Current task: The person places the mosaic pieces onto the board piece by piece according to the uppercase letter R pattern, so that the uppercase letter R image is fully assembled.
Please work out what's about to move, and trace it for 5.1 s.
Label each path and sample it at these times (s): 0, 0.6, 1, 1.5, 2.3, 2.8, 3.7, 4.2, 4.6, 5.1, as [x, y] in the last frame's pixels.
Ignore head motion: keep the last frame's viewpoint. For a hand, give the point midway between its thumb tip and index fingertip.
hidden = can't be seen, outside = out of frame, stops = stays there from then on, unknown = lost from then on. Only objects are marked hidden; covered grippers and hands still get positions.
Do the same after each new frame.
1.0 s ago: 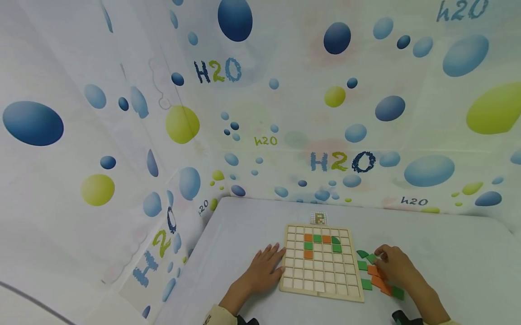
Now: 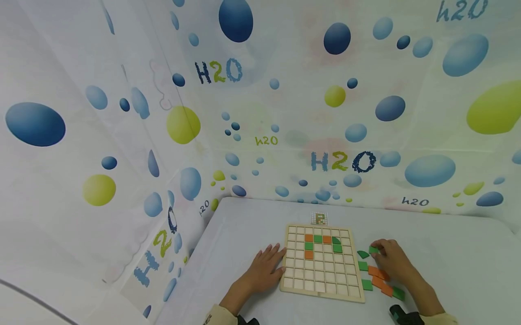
green square tile: [374, 250] [374, 255] [368, 249] [335, 251] [318, 256] stops
orange square tile: [374, 271] [374, 271] [374, 271] [374, 271] [374, 271] [374, 271] [377, 267] [379, 263] [375, 264] [370, 260]
right hand: [366, 250] [365, 255] [359, 249] [326, 251] [311, 259] [315, 260] [370, 267] [369, 262] [365, 264] [361, 259]

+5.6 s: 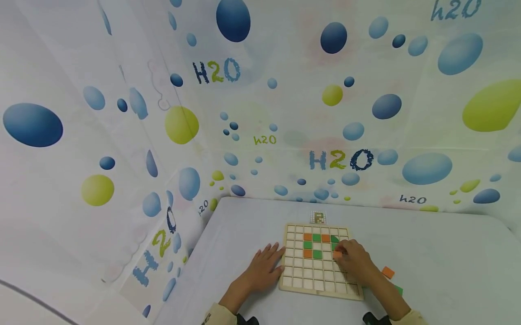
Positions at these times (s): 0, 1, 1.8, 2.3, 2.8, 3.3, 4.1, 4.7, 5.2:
green quarter-circle tile: hidden hidden [364, 247] [369, 246] [370, 250] [370, 254] [340, 255] stops
right hand: [328, 255] [325, 253] [353, 248] [360, 247] [360, 251] [361, 256] [330, 257] stops

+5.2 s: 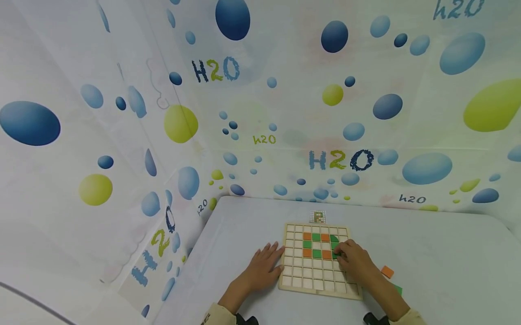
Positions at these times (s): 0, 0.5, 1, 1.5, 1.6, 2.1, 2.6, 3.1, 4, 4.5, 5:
green square tile: [361, 263] [361, 263] [360, 262] [361, 260] [360, 261] [361, 264] [342, 255] [310, 262] stops
right hand: [330, 257] [361, 253] [355, 259] [351, 260] [351, 261] [352, 264] [333, 257] [301, 263] [299, 265] [325, 269] unknown

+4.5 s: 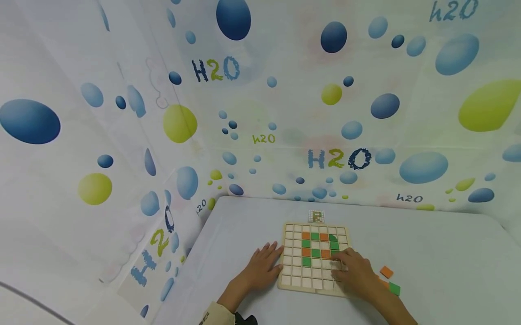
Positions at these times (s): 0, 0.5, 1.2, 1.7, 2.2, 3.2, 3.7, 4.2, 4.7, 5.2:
orange square tile: [387, 272] [383, 267] [379, 261] [368, 257] [360, 256] [316, 263] stops
orange square tile: [373, 278] [373, 278] [373, 278] [373, 278] [373, 278] [373, 278] [373, 278] [375, 274] [378, 270] [369, 263]

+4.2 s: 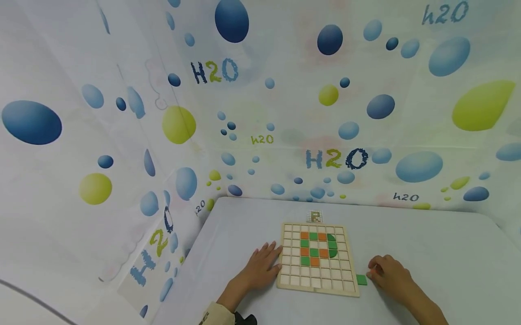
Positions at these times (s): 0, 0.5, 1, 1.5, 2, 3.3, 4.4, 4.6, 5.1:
orange square tile: [373, 272] [375, 267] [367, 261] [354, 257] [320, 265] [306, 269] stops
right hand: [360, 270] [367, 268] [359, 261] [345, 257] [310, 266] [297, 274] [353, 283] [352, 283] [343, 278]

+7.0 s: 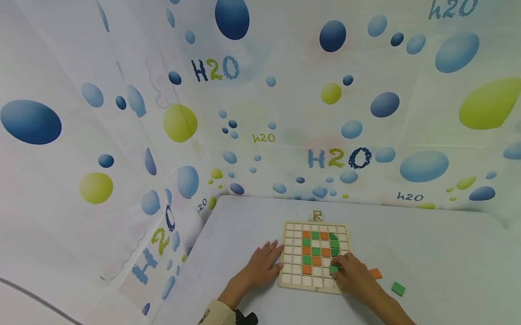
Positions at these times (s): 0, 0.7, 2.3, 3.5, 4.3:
green square tile: [398, 289] [398, 289] [400, 283] [379, 259] [325, 265]
right hand: [324, 271] [321, 275] [382, 283] [370, 258] [317, 266]

